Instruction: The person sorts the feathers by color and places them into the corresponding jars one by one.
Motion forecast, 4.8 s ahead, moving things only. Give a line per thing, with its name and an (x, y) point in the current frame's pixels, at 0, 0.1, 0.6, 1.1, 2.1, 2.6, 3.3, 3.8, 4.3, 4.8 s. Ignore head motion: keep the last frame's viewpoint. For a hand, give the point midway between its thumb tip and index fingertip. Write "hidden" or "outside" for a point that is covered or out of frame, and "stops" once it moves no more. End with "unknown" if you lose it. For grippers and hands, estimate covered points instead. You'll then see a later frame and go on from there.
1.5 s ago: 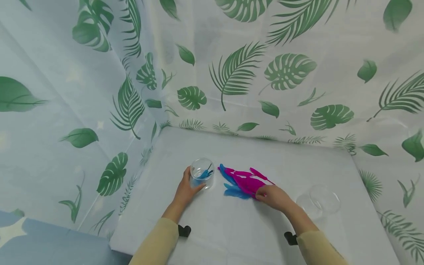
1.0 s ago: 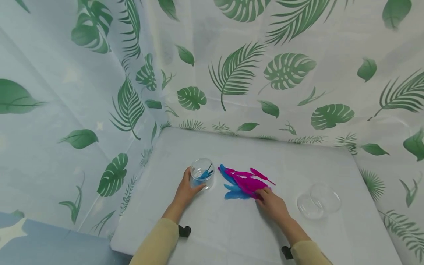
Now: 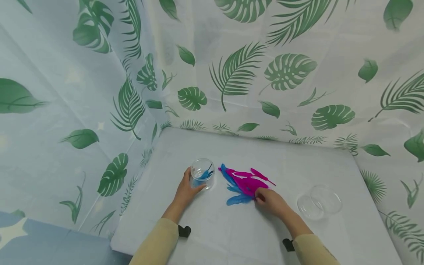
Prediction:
blue feather: (239, 199) (239, 199) (244, 197) (249, 192) (221, 156) (204, 172) (203, 175) hidden hidden hidden
right hand: (263, 199) (263, 197) (267, 188) (271, 182) (242, 152) (220, 164) (213, 170) (252, 165) (274, 196) (275, 199)

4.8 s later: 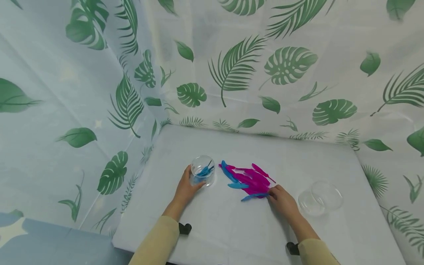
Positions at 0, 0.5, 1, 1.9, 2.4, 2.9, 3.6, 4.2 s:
blue feather: (254, 197) (255, 190) (256, 173) (209, 160) (202, 167) (201, 171) (203, 170) hidden
right hand: (275, 195) (276, 193) (278, 176) (233, 156) (221, 162) (214, 167) (218, 161) (255, 183)

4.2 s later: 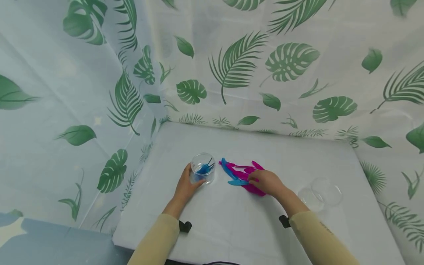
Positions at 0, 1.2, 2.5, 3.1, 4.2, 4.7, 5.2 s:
blue feather: (239, 183) (236, 184) (218, 153) (207, 169) hidden hidden hidden
right hand: (256, 181) (255, 187) (234, 154) (217, 163) (242, 156) (247, 186) (248, 184)

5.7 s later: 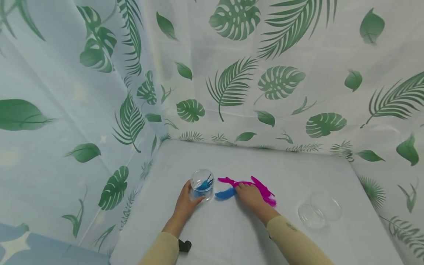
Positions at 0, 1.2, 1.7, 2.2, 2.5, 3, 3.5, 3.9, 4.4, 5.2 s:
blue feather: (226, 194) (225, 193) (226, 191) (223, 194) (226, 181) (211, 169) (204, 180) (202, 184) (205, 182) hidden
right hand: (245, 193) (243, 194) (243, 196) (239, 194) (242, 177) (230, 166) (219, 174) (215, 178) (226, 171) (340, 208)

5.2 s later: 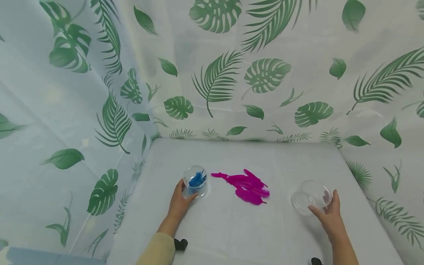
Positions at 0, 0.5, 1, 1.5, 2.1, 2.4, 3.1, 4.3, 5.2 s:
clear plastic jar: (311, 198) (307, 197) (307, 197) (307, 198) (307, 199) (298, 200) (293, 200) stops
magenta feather: (257, 191) (257, 191) (257, 191) (257, 191) hidden hidden (273, 177) (295, 199) (287, 204)
right hand: (330, 196) (318, 197) (318, 198) (318, 199) (317, 200) (309, 202) (302, 200) stops

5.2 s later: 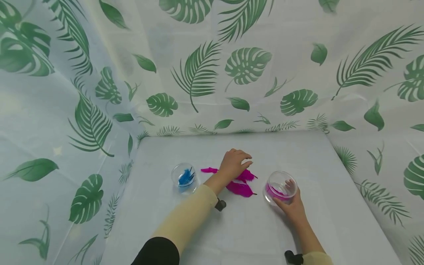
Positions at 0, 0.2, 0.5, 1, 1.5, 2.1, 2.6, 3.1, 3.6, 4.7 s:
magenta feather: hidden hidden hidden hidden hidden hidden (236, 174) (243, 171) (268, 157) (287, 187)
left hand: (259, 161) (246, 163) (237, 171) (235, 172) (238, 170) (237, 175) (235, 177) (242, 171) (266, 160) (286, 181)

